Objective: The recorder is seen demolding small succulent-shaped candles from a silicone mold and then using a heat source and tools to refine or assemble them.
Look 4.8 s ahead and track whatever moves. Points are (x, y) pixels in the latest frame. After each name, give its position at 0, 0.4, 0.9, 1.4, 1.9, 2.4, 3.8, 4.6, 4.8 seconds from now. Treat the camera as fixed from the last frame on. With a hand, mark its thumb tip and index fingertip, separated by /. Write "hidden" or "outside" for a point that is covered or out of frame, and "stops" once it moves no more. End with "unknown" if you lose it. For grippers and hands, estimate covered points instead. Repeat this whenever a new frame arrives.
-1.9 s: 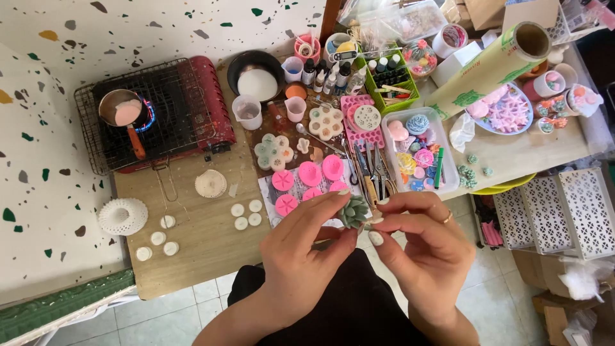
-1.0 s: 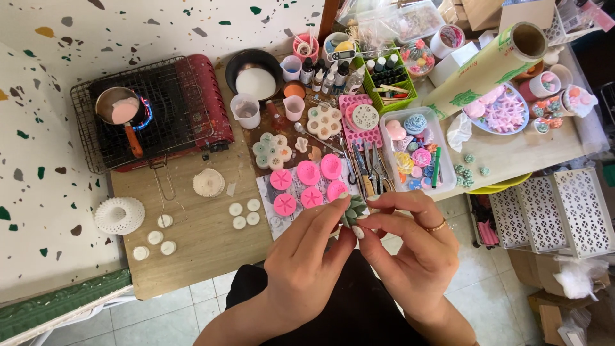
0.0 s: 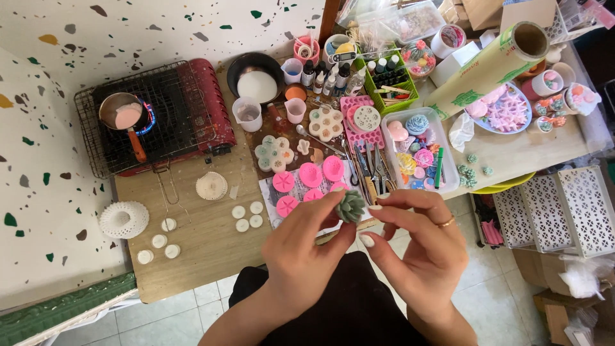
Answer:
green succulent candle: (351, 207) (356, 209) (343, 204) (356, 188) (378, 186) (362, 200) (358, 205) stops
translucent flower-shaped silicone mold: (275, 154) (275, 154) (275, 154) (275, 154) (275, 154) (275, 154) (285, 154) (380, 165) (378, 148)
green spiky succulent candle: hidden hidden hidden hidden hidden hidden hidden (388, 134) (369, 116)
left hand: (350, 218)/(337, 190) (353, 228)/(350, 186) (335, 223)/(343, 188) (319, 186)/(338, 180) (284, 187)/(272, 172) (275, 187)/(267, 180) (267, 159)/(269, 161) (351, 165)/(350, 159) (354, 160)/(353, 147)
right hand: (362, 234)/(376, 210) (364, 236)/(401, 192) (342, 222)/(379, 178) (345, 207)/(389, 175) (366, 199)/(386, 175) (356, 211)/(364, 190) (358, 171)/(356, 173) (402, 168)/(397, 155) (447, 152)/(400, 131)

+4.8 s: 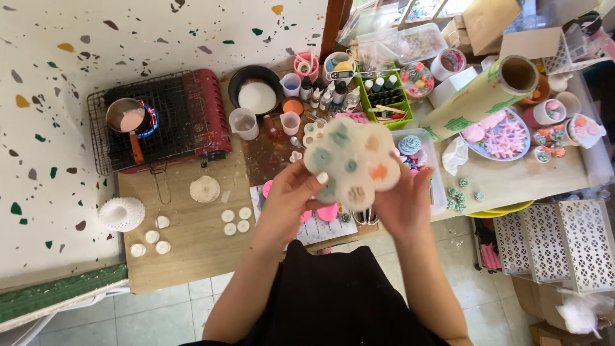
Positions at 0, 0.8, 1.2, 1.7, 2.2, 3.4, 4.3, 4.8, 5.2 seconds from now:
translucent flower-shaped silicone mold: (351, 165) (364, 157) (363, 159) (372, 162) (371, 164) (371, 162) (365, 176) (359, 200) (358, 212)
green spiky succulent candle: (340, 136) (350, 133) (349, 135) (365, 144) (364, 148) (356, 137) (346, 154) (352, 178) (355, 187)
green rosette succulent candle: (322, 159) (332, 156) (332, 160) (347, 169) (347, 174) (339, 163) (335, 180) (335, 198) (336, 208)
green round-leaved succulent candle: (328, 190) (342, 185) (345, 189) hidden hidden (351, 192) (348, 203) (339, 220) (334, 230)
left hand: (322, 176)/(326, 163) (329, 170)/(336, 158) (328, 172)/(338, 160) (368, 201)/(347, 170) (363, 203)/(341, 175) (336, 180)/(345, 169) (337, 162)/(339, 147) (345, 165)/(348, 173) (347, 165)/(342, 177)
right hand: (408, 177)/(372, 151) (362, 179)/(366, 154) (365, 181)/(363, 157) (364, 185)/(371, 156) (365, 183)/(369, 157) (371, 190)/(371, 161) (363, 205)/(366, 182) (370, 183)/(373, 161) (371, 193)/(363, 177)

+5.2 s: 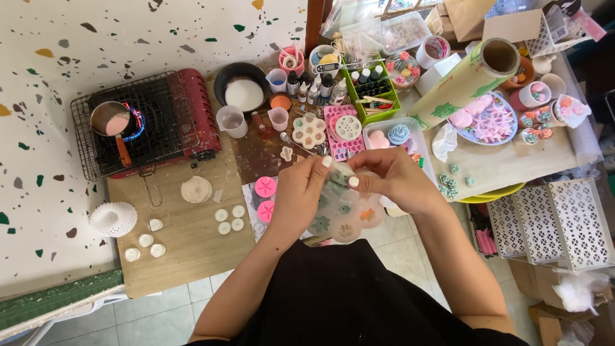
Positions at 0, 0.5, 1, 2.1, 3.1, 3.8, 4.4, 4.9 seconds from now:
translucent flower-shaped silicone mold: (344, 206) (343, 212) (336, 216) (339, 211) (334, 199) (333, 201) (334, 200) (335, 196)
green spiky succulent candle: (337, 181) (338, 189) (329, 189) (327, 187) (328, 191) (332, 189) (334, 190) (358, 181)
green round-leaved succulent candle: (320, 225) (319, 231) (316, 236) (323, 232) hidden hidden hidden (334, 217)
left hand: (327, 159)/(324, 171) (327, 166)/(329, 171) (318, 180)/(322, 193) (317, 180)/(321, 187) (318, 174)/(323, 175) (320, 174)/(324, 173) (318, 174)/(322, 175) (317, 172)/(318, 169)
right hand: (353, 185)/(345, 170) (354, 184)/(342, 180) (338, 196)/(329, 176) (332, 198)/(324, 181) (326, 197)/(346, 197) (328, 199)/(346, 195) (337, 194)/(348, 192) (356, 180)/(341, 182)

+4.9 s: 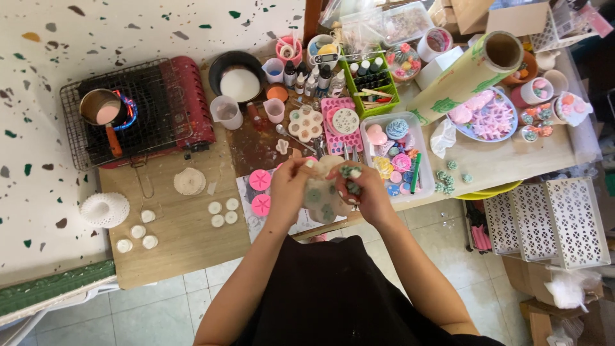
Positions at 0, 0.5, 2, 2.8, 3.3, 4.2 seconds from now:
translucent flower-shaped silicone mold: (327, 190) (312, 183) (353, 183) (352, 187) (349, 187) (327, 197)
green round-leaved succulent candle: (326, 212) (307, 207) (332, 202) (327, 203) (324, 202) hidden
left hand: (309, 166)/(310, 163) (285, 159)/(294, 160) (306, 173)/(323, 180) (311, 170)/(320, 167) (308, 168)/(323, 165) (310, 166)/(316, 180)
right hand: (348, 176)/(333, 177) (376, 153)/(341, 149) (376, 184)/(372, 184) (372, 190)/(368, 186) (369, 188)/(367, 192) (314, 191)/(341, 182)

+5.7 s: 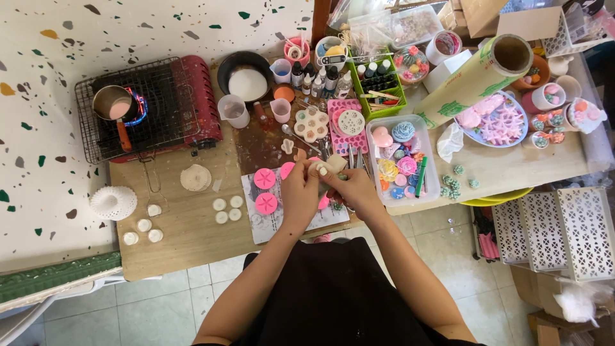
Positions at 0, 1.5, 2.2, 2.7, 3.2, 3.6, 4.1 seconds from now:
translucent flower-shaped silicone mold: (330, 178) (300, 155) (276, 146) (279, 146) (282, 125) (312, 112) (329, 139)
green rosette succulent candle: hidden (336, 129) (331, 81) (328, 57) hidden hidden hidden
green round-leaved succulent candle: hidden hidden (260, 158) (264, 158) (267, 143) (302, 141) (323, 174)
left hand: (317, 164)/(316, 167) (281, 138)/(280, 142) (250, 132)/(257, 139) (254, 132)/(260, 138) (251, 124)/(256, 126) (266, 125)/(275, 118) (311, 164)/(295, 141)
right hand: (322, 172)/(327, 191) (344, 116)/(327, 122) (321, 63)/(325, 60) (329, 59)/(324, 48) (368, 64)/(364, 78) (321, 138)/(319, 124) (342, 160)/(338, 138)

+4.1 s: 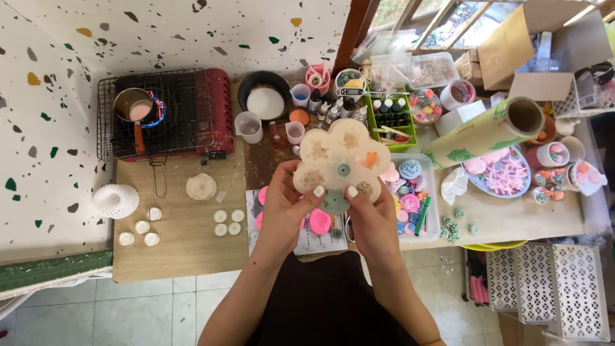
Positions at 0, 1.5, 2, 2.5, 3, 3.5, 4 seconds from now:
translucent flower-shaped silicone mold: (343, 168) (349, 192) (341, 182) (330, 172) (334, 173) (322, 168) (325, 164)
green round-leaved succulent candle: (333, 201) (335, 226) (335, 214) (331, 207) (337, 206) (334, 199) (337, 197)
left hand: (323, 190)/(310, 166) (318, 206)/(308, 182) (321, 202)/(310, 183) (310, 196)/(299, 179) (316, 196)/(303, 180) (317, 195)/(301, 177) (320, 192)/(307, 167)
right hand: (353, 190)/(351, 168) (357, 214)/(358, 181) (361, 207)/(356, 179) (345, 212)/(348, 191) (350, 206)/(346, 189) (347, 205)/(342, 185) (340, 212)/(343, 189)

